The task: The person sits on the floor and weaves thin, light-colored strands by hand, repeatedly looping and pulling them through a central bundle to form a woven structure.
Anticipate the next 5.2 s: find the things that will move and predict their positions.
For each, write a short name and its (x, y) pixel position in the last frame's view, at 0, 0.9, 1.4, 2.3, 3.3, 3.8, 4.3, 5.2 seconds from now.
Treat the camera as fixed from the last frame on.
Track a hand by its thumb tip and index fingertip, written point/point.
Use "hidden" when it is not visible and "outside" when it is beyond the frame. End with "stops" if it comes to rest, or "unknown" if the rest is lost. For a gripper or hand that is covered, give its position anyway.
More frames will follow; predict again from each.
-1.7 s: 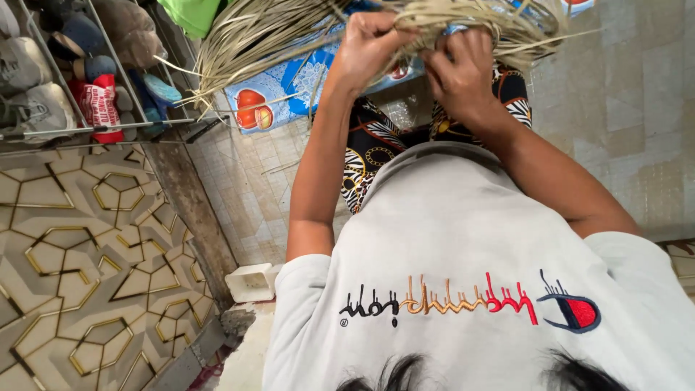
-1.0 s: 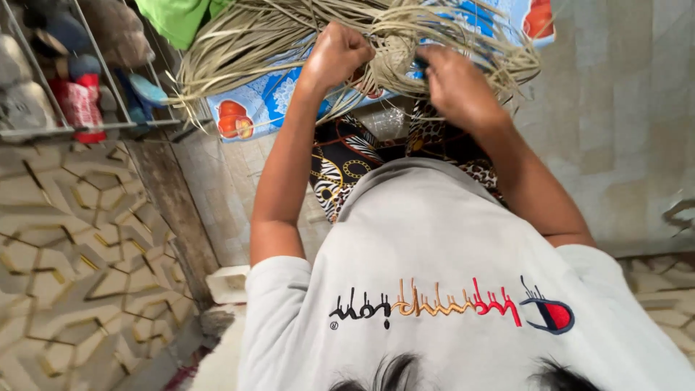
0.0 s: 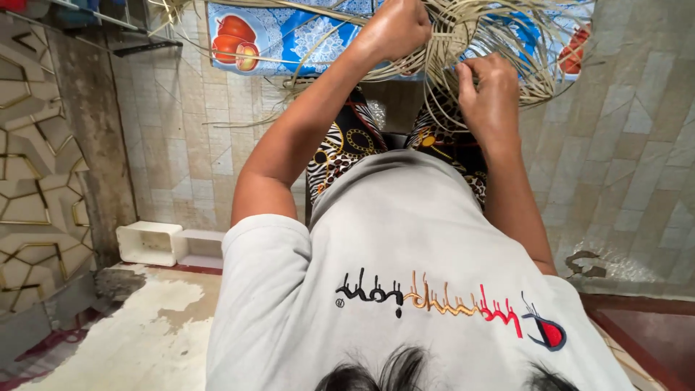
partly woven straw strand bundle: (447, 35) (457, 48) (453, 48) (447, 49) (447, 50) (440, 59) (441, 57) (433, 64)
left hand: (425, 30)/(411, 43) (437, 53)/(430, 68) (438, 41)/(418, 56) (430, 47)/(428, 60) (433, 54)/(434, 62) (426, 59)/(423, 71) (421, 56)/(425, 68) (424, 61)/(420, 72)
right hand: (460, 66)/(460, 67) (449, 76)/(455, 76) unknown

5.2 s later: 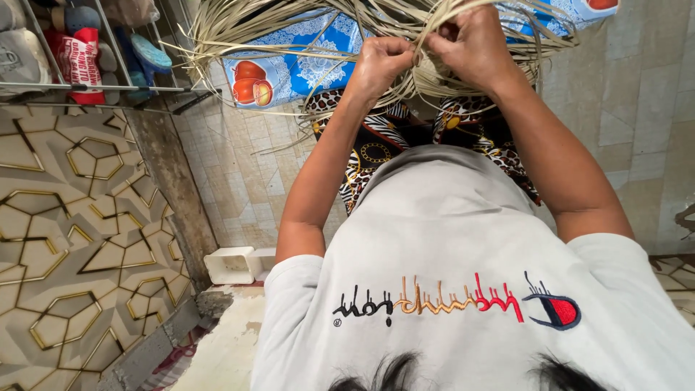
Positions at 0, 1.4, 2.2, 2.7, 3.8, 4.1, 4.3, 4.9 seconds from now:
partly woven straw strand bundle: (430, 54) (427, 58) (425, 59) (426, 59) (427, 57) (429, 56) (429, 59) (447, 37)
left hand: (420, 54)/(417, 66) (414, 63)/(423, 68) (410, 56)/(419, 61) (412, 61)/(423, 65) (423, 56)/(421, 67) (417, 52)/(418, 64) (430, 52)/(415, 73) (434, 36)/(441, 31)
right hand: (426, 35)/(443, 54) (423, 29)/(424, 41) (422, 74)/(419, 72) (428, 48)/(416, 38) (430, 35)/(428, 42) (433, 68)/(442, 51) (414, 95)/(428, 52) (443, 66)/(470, 20)

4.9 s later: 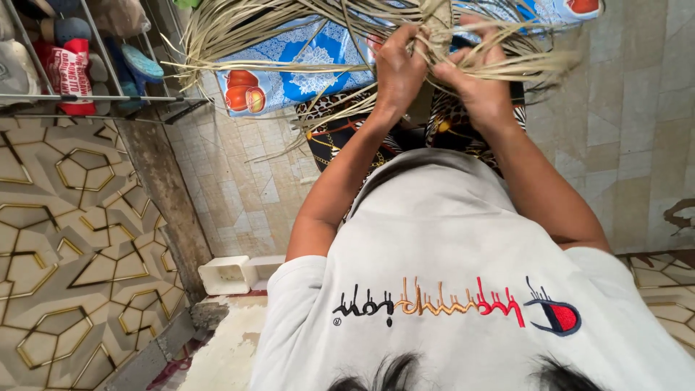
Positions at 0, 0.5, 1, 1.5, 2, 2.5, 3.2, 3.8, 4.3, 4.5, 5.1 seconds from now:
left hand: (423, 37)/(429, 33) (427, 30)/(422, 33) (420, 40)/(428, 0) outside (358, 16)/outside (430, 35)/(424, 26) (430, 24)/(431, 28) (436, 34)/(424, 28) (444, 40)/(440, 33) (446, 44)/(440, 32) (439, 42)/(419, 31)
right hand: (432, 66)/(457, 20) (605, 19)/(664, 4) (425, 66)/(425, 49) (420, 72)/(423, 64) (419, 67)/(423, 62) (437, 35)/(429, 18) (434, 15)/(434, 26) outside (441, 4)/(463, 31) (443, 12)/(458, 29) (313, 158)/(314, 161)

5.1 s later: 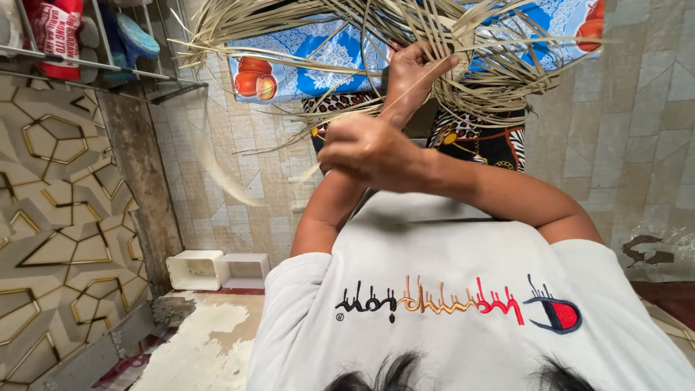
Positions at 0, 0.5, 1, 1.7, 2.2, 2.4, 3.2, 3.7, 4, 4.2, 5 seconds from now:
partly woven straw strand bundle: (454, 60) (446, 68) (444, 65) (438, 69) (438, 69) (440, 70) (441, 58) (444, 51) (448, 48) (447, 49) (436, 54)
left hand: (456, 57)/(435, 45) (418, 58)/(411, 77) (395, 42)/(395, 31) (419, 69)/(416, 74) (420, 71)/(419, 80) (427, 70)/(430, 80) (423, 55)/(428, 63) (425, 49)/(426, 56) (428, 48)/(430, 58) (428, 50)/(429, 59) (418, 53)/(423, 58)
right hand: (329, 149)/(328, 153) (471, 50)/(476, 63) (445, 74)/(462, 98) (436, 84)/(445, 94) (438, 82)/(440, 97) (431, 87)/(436, 92) (667, 32)/(662, 49) (547, 38)/(612, 37) (463, 76)/(491, 48) (449, 57)/(484, 24) (428, 42)/(425, 48)

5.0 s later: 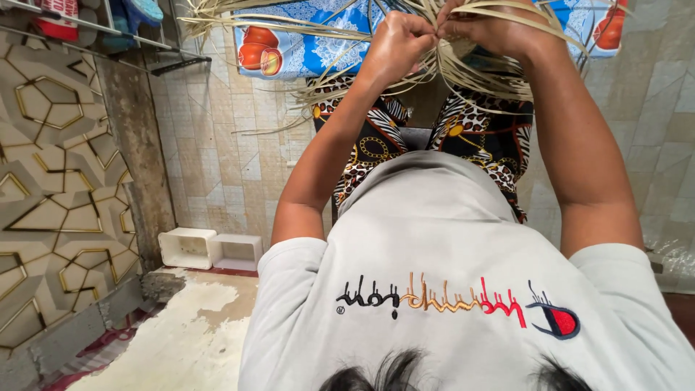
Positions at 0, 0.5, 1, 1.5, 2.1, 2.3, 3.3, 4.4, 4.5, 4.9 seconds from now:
partly woven straw strand bundle: (452, 41) (449, 43) (448, 52) (444, 57) (442, 59) (443, 59) (440, 62) (443, 67) (445, 67) (439, 64)
left hand: (433, 38)/(437, 45) (434, 40)/(422, 53) (438, 47)/(437, 53) (426, 56)/(423, 66) (436, 52)/(437, 62) (435, 54)/(436, 62) (437, 58)/(436, 68) (429, 67)/(435, 71) (433, 67)/(432, 75) (438, 61)/(425, 78)
right hand: (444, 28)/(440, 34) (443, 44)/(445, 44) (441, 44)/(441, 39) (431, 37)/(432, 34) (433, 61)/(435, 57) (433, 41)/(434, 44) (432, 64)/(436, 52) (446, 54)/(452, 55) (444, 52)/(452, 54) (437, 75)/(445, 76)

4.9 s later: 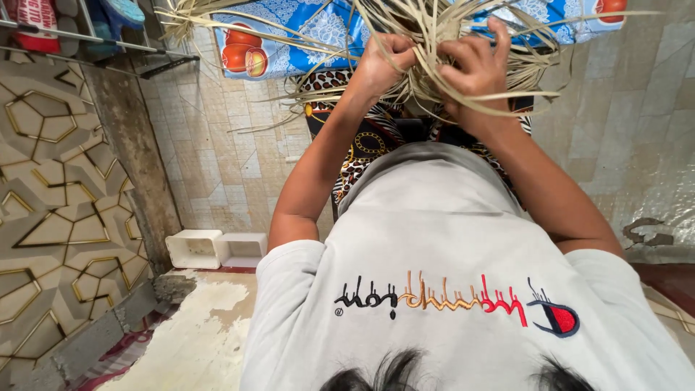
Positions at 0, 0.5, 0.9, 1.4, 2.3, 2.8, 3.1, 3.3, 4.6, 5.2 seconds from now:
partly woven straw strand bundle: (430, 54) (429, 57) (434, 61) (436, 55) (441, 51) (431, 70) (437, 71) (444, 66) (448, 67) (444, 70)
left hand: (429, 51)/(416, 70) (427, 54)/(433, 58) (432, 62)/(433, 67) (423, 57)/(435, 48) (440, 27)/(435, 30) unknown
right hand: (428, 66)/(436, 67) (431, 59)/(437, 54) (429, 33)/(431, 42) (417, 82)/(424, 51) (521, 59)/(646, 5) (420, 103)/(437, 113) (424, 105)/(439, 116) (433, 89)/(441, 107) (337, 128)/(320, 121) (450, 66)/(468, 99)

